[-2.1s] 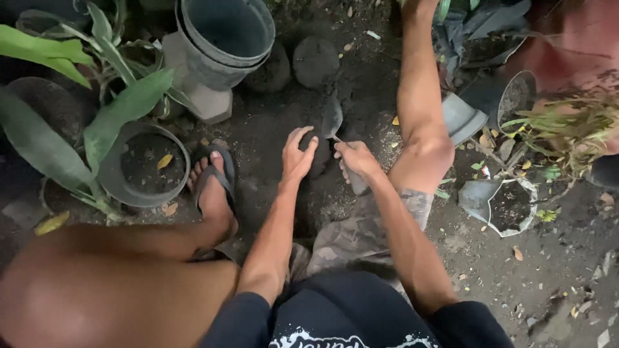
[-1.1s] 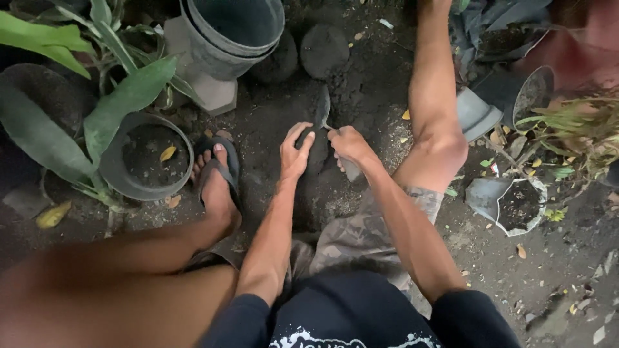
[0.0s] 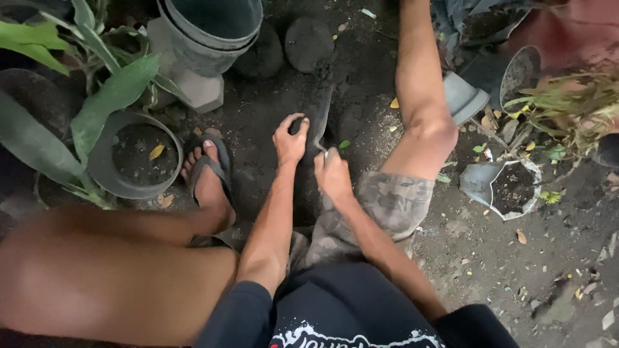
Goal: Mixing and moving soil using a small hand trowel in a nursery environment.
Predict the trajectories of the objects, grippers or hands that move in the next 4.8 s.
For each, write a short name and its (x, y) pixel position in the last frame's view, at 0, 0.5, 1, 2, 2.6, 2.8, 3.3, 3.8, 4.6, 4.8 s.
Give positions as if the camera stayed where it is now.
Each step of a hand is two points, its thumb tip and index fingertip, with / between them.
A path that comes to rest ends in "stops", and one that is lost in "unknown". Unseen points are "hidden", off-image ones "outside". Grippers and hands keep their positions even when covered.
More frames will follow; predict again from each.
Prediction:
small metal hand trowel: (318, 143) (331, 120) (313, 153) (304, 137) (319, 137) (314, 154) (308, 139) (302, 128) (302, 137) (300, 131)
round lump of packed dark soil: (308, 138) (308, 139) (301, 133) (299, 127) (310, 129) (306, 122) (302, 116) (296, 114) (299, 104) (294, 99)
left hand: (307, 120)/(303, 116) (305, 122)/(303, 114) (294, 114)/(294, 111) (293, 107)/(291, 109) (303, 114)/(303, 107) (296, 104)/(300, 99) (294, 99)/(298, 95) (281, 105)/(280, 93) (287, 87)/(289, 83) (281, 78)/(282, 80)
right hand: (324, 155)/(324, 164) (337, 134)/(335, 145) (321, 166)/(323, 176) (315, 150)/(323, 156) (324, 150)/(332, 158) (323, 162)/(325, 178) (318, 152)/(325, 158) (313, 139)/(318, 147) (311, 149)/(319, 152) (309, 142)/(318, 143)

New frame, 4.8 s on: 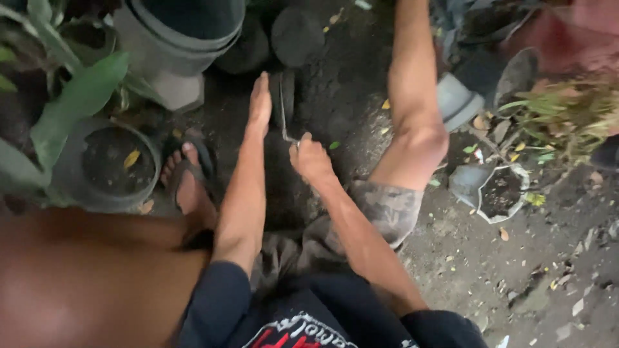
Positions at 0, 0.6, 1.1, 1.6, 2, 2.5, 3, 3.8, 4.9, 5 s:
small metal hand trowel: (285, 134) (299, 138) (294, 145) (289, 146) (286, 145) (300, 119) (301, 114) (306, 139) (289, 135) (291, 147)
round lump of packed dark soil: (279, 98) (281, 126) (284, 123) (281, 120) (282, 123) (290, 129) (285, 115) (288, 120) (281, 114) (283, 119)
left hand: (264, 76)/(266, 75) (266, 106)/(258, 110) (277, 105)/(279, 97) (275, 103)/(277, 96) (270, 99)/(270, 94) (274, 103)/(275, 94) (298, 121)/(282, 105) (271, 112)/(277, 99) (264, 101)/(267, 92) (267, 104)/(270, 94)
right hand: (296, 148)/(305, 147) (296, 150)/(304, 132) (303, 164)/(303, 161) (302, 157)/(304, 166) (292, 157)/(307, 138) (302, 129)/(303, 132) (306, 122)/(306, 131) (310, 147)/(310, 158) (296, 144)/(303, 147) (300, 160)/(306, 168)

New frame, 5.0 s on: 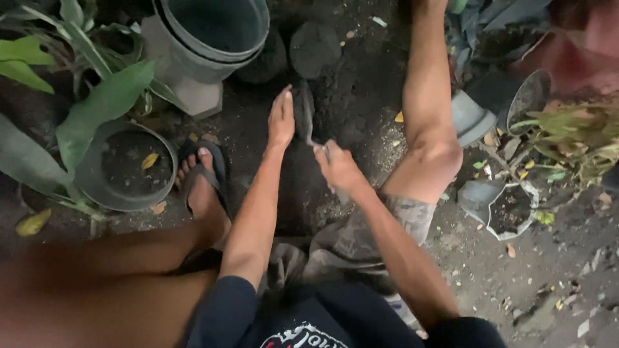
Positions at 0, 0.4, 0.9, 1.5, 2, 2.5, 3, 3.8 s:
small metal hand trowel: (309, 139) (306, 142) (303, 156) (322, 156) (296, 151) (301, 171) (289, 165) (280, 155)
round lump of packed dark soil: (303, 111) (303, 104) (301, 106) (273, 112) (275, 125) (278, 117) (280, 101) (280, 101)
small dark soil clod: hidden hidden hidden hidden hidden hidden (234, 113) (251, 151)
left hand: (288, 96)/(291, 87) (292, 84)/(292, 83) (298, 86)/(297, 84) (274, 89)/(254, 86) (261, 108)/(247, 102) (263, 97)/(238, 103) (240, 115)/(225, 112) (261, 146)/(255, 141)
right hand: (318, 152)/(323, 162) (315, 157)/(322, 159) (308, 169)/(312, 175) (323, 171)/(322, 183) (299, 166)/(310, 162) (306, 191)/(314, 188) (294, 177)/(293, 188) (289, 169)/(295, 164)

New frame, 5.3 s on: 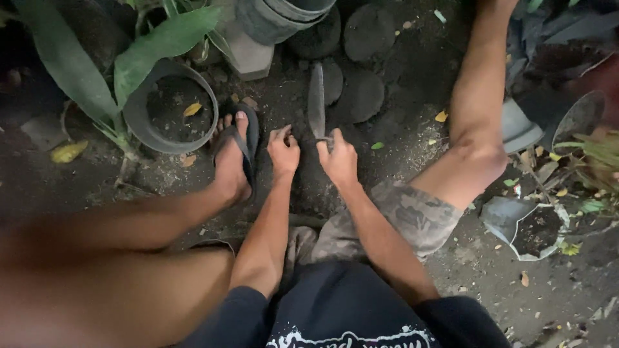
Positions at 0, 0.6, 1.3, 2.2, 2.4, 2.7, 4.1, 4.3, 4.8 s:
small metal hand trowel: (319, 133) (314, 130) (328, 140) (323, 133) (323, 133) (323, 134) (320, 139) (315, 155) (301, 130)
small dark soil clod: hidden hidden hidden hidden hidden hidden (272, 105) (257, 105) (269, 103)
left hand: (290, 137)/(290, 126) (288, 136)/(286, 124) (303, 121)/(300, 104) (307, 116)/(300, 113) (303, 113)/(298, 113) (303, 110)/(297, 109) (282, 91)/(264, 89) (264, 90)/(240, 78) (279, 89)/(263, 79)
right hand: (321, 143)/(334, 132) (321, 144)/(332, 135) (335, 157)/(338, 162) (330, 151)/(333, 154) (330, 151)/(331, 156) (330, 152)/(331, 158) (331, 156)/(339, 149) (330, 164)/(334, 168) (307, 146)/(309, 156)

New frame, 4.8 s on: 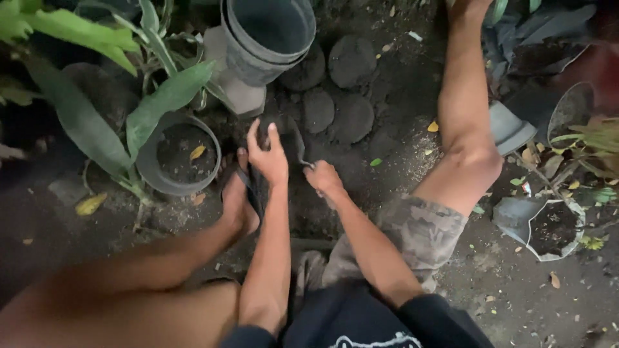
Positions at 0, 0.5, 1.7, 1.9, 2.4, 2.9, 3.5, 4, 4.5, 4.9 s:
small metal hand trowel: (301, 159) (318, 168) (332, 153) (314, 172) (322, 152) (314, 169) (316, 160) (321, 162) (342, 146) (343, 145)
small dark soil clod: (264, 139) (291, 162) hidden hidden hidden hidden (291, 172) (292, 144) (293, 115) hidden
left hand: (272, 125)/(256, 119) (297, 159)/(292, 151) (292, 162)/(293, 164) (293, 160)/(291, 160) (290, 166)/(290, 162) (290, 161)/(289, 156) (298, 169)/(294, 167) (288, 147)/(284, 152) (300, 118)/(287, 112) (301, 111)/(291, 105)
right hand: (308, 172)/(312, 181) (332, 180)/(338, 176) (327, 165)/(337, 159) (320, 189)/(327, 187) (323, 168)/(327, 166) (324, 185)/(333, 173) (328, 174)/(330, 169) (329, 180)/(333, 167) (338, 169)/(342, 170) (337, 166)/(339, 167)

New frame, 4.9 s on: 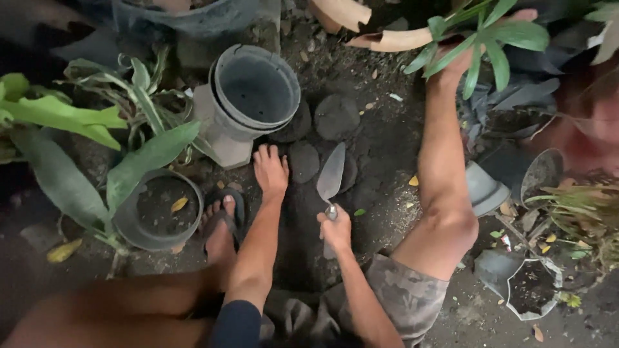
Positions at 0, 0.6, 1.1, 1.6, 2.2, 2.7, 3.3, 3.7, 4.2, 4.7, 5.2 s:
small metal hand trowel: (328, 195) (324, 197) (320, 198) (320, 196) (330, 190) (345, 188) (333, 188) (310, 225) (316, 194) (314, 195) (319, 193)
round lump of packed dark soil: (303, 161) (303, 161) (303, 161) (303, 161) (303, 161) (294, 158) (290, 166) (269, 169) (278, 151) (273, 175) (288, 185)
left hand: (286, 157)/(275, 151) (274, 175)/(274, 173) (280, 171)/(283, 181) (276, 181)/(281, 193) (288, 172)/(285, 163) (287, 153)/(280, 149) (297, 164)/(280, 157) (263, 161)/(240, 160) (271, 140)/(249, 136) (264, 168)/(252, 172) (287, 197)/(272, 192)
right hand: (321, 217)/(323, 218) (316, 219)/(316, 220) (317, 225)/(317, 222) (317, 219)/(318, 220) (322, 204)/(335, 201) (332, 196)/(330, 202) (328, 199)/(328, 212) (324, 231)/(327, 235) (325, 203)/(332, 207) stops

